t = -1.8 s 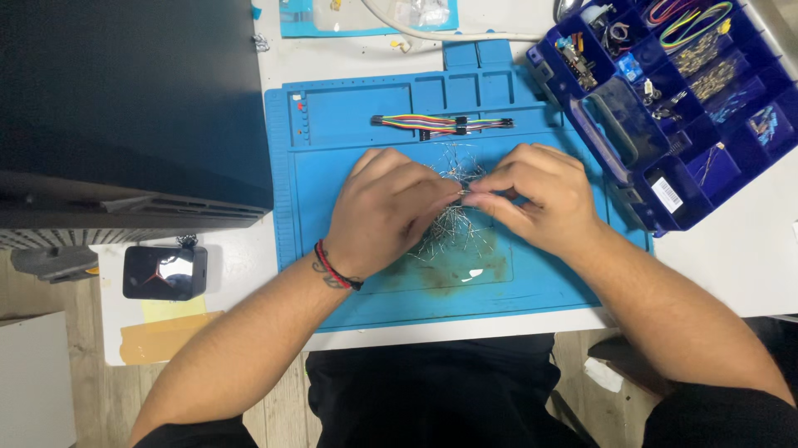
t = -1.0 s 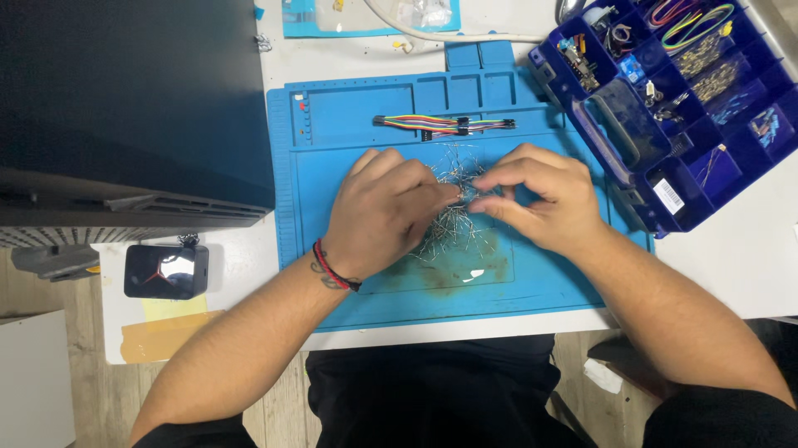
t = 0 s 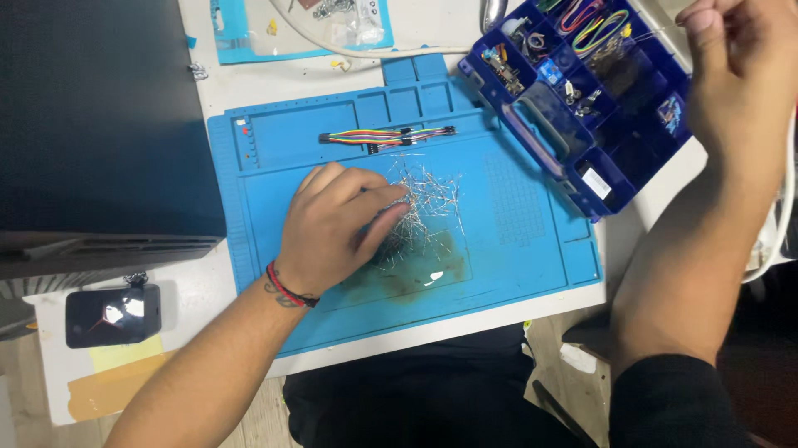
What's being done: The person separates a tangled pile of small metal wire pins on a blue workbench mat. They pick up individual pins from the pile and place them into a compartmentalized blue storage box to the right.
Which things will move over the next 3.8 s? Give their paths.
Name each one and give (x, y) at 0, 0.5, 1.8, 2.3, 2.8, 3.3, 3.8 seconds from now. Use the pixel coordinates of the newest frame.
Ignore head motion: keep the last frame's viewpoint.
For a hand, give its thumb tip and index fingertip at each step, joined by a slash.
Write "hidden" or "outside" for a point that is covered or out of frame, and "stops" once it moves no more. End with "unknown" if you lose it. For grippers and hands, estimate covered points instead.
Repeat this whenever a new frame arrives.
left hand: (402, 207)/(404, 200) (397, 205)/(402, 197) (388, 219)/(384, 216) (390, 217)/(384, 214) (404, 220)/(411, 211) (403, 214)/(405, 210) (396, 212)/(400, 211)
right hand: (704, 9)/(693, 25) (659, 34)/(665, 20) (411, 217)/(417, 212) (411, 213)/(410, 208) (413, 214)/(413, 213) (414, 210)/(415, 209) (424, 202)/(425, 204)

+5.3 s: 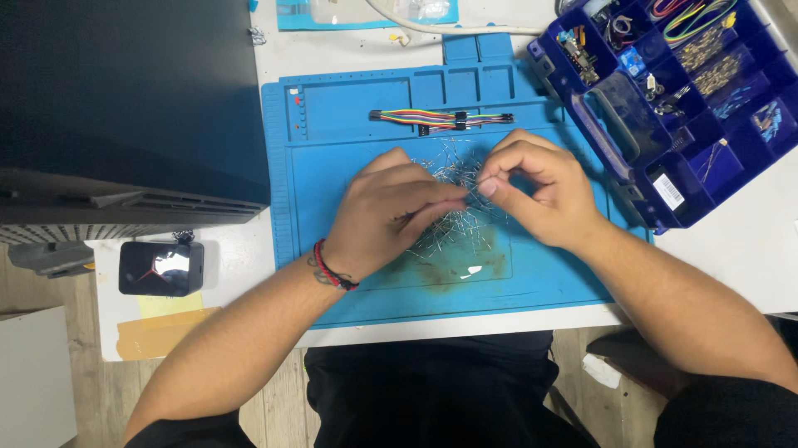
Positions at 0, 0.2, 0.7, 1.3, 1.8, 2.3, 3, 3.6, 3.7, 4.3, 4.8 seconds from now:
left hand: (460, 202)/(467, 195) (458, 199)/(465, 183) (446, 182)/(456, 178) (456, 192)/(464, 183) (450, 193)/(457, 187) (447, 192)/(454, 188) (450, 193)/(456, 188) (452, 194)/(458, 188) (450, 194)/(459, 188) (454, 199)/(463, 193) (464, 201)/(473, 196)
right hand: (478, 179)/(482, 181) (477, 184)/(480, 183) (479, 175)/(487, 173) (466, 187)/(465, 189) (465, 184)/(470, 186) (471, 188)/(473, 181) (470, 187)/(474, 185) (468, 190)/(472, 185) (469, 190)/(473, 187) (475, 190)/(476, 190) (489, 187)/(500, 193)

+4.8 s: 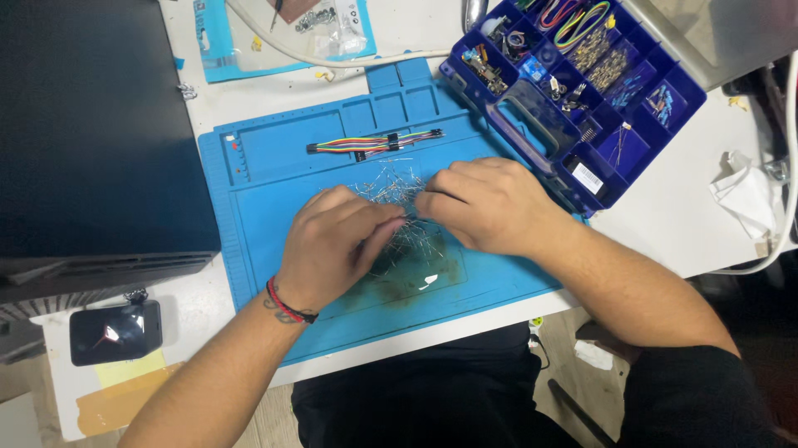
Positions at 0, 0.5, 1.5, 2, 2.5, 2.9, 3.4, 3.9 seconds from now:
left hand: (397, 219)/(404, 212) (398, 224)/(393, 200) (344, 209)/(330, 201) (343, 210)/(359, 197) (335, 210)/(333, 221) (376, 215)/(378, 212) (384, 216)/(387, 211) (379, 209)/(381, 184)
right hand: (416, 202)/(429, 206) (681, 17)/(678, 32) (596, 70)/(591, 63) (440, 184)/(449, 172) (418, 207)/(414, 186) (398, 226)/(394, 200) (398, 205)/(401, 207) (401, 197)/(407, 201)

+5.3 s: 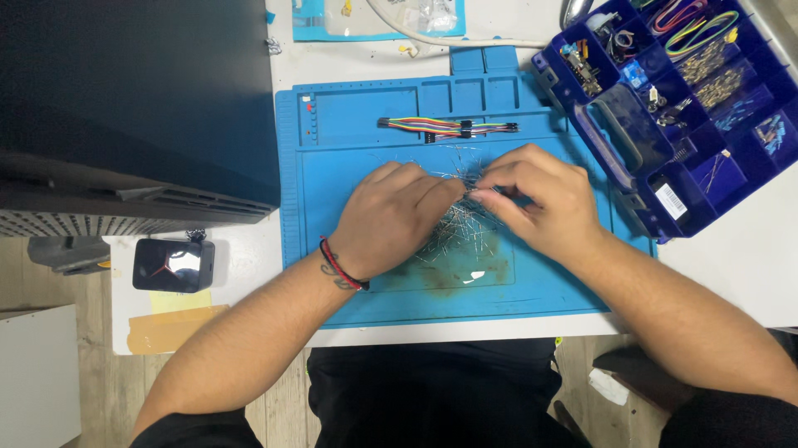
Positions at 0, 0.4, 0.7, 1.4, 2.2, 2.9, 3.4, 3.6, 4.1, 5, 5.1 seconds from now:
thin metal wire pin: (470, 189) (471, 193) (467, 193) (468, 194) (471, 195) (751, 61) (721, 55) hidden hidden hidden hidden
left hand: (451, 192)/(461, 187) (461, 199)/(465, 194) (459, 198)/(458, 192) (461, 199)/(453, 198) (456, 191)/(458, 189) (454, 190)/(444, 180) (450, 186)/(439, 182) (445, 186)/(435, 174) (420, 176)/(427, 169) (425, 193)/(426, 188) (427, 196)/(427, 193)
right hand: (475, 185)/(477, 187) (474, 186)/(478, 195) (473, 188)/(478, 187) (475, 191)/(477, 193) (478, 191)/(480, 195) outside (748, 48)/(748, 40) (779, 38)/outside (465, 194)/(475, 149) (455, 196)/(456, 187) (455, 198)/(454, 186)

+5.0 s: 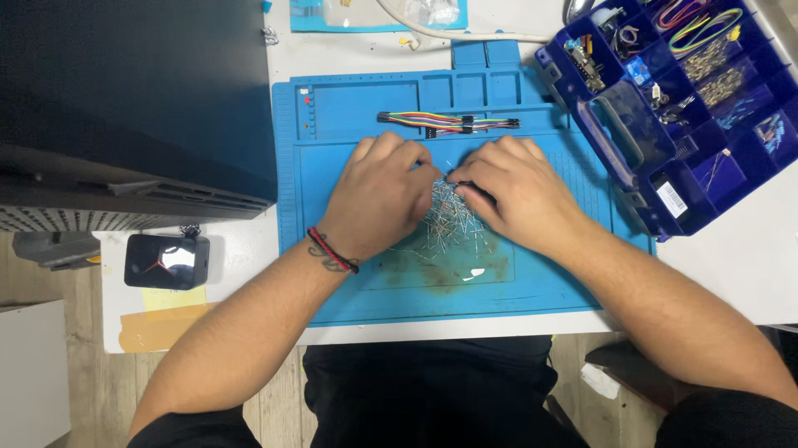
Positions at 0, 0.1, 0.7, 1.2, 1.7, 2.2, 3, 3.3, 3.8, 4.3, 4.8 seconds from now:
left hand: (426, 188)/(428, 183) (428, 191)/(428, 188) (439, 194)/(436, 190) (449, 184)/(452, 180) (445, 182)/(454, 178) (451, 181)/(458, 177) (444, 174)/(448, 168) (452, 177)/(449, 171) (460, 192)/(458, 190) (457, 192)/(458, 187) (454, 189)/(452, 187)
right hand: (457, 191)/(457, 182) (456, 193)/(456, 181) (463, 186)/(454, 173) (470, 179)/(473, 159) (471, 178)/(472, 158) (479, 178)/(483, 177) (476, 175)/(479, 176) (471, 176)/(474, 175) (469, 183)/(473, 180) stops

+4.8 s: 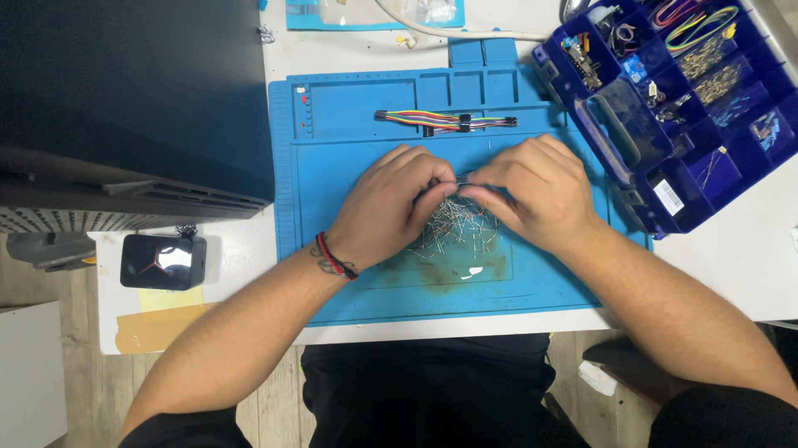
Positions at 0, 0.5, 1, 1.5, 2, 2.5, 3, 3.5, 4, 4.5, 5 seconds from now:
thin metal wire pin: (461, 184) (463, 189) (464, 191) (466, 190) (510, 174) (467, 182) (468, 180) outside (759, 86) hidden hidden
left hand: (452, 188)/(450, 186) (452, 189)/(449, 188) (451, 193)/(457, 188) (452, 193)/(451, 189) (454, 185)/(451, 183) (446, 184)/(452, 179) (444, 189)/(453, 184) (456, 194)/(452, 193) (455, 194)/(452, 190) (361, 192)/(406, 153) (362, 164)/(360, 172)
right hand: (462, 184)/(471, 179) (468, 185)/(477, 187) (468, 187)/(475, 185) (473, 188)/(478, 189) (522, 162)/(523, 167) (479, 181)/(480, 181) (483, 177)/(486, 179) outside (788, 76)/(783, 89) (695, 95)/(686, 105) (459, 217)/(524, 197)

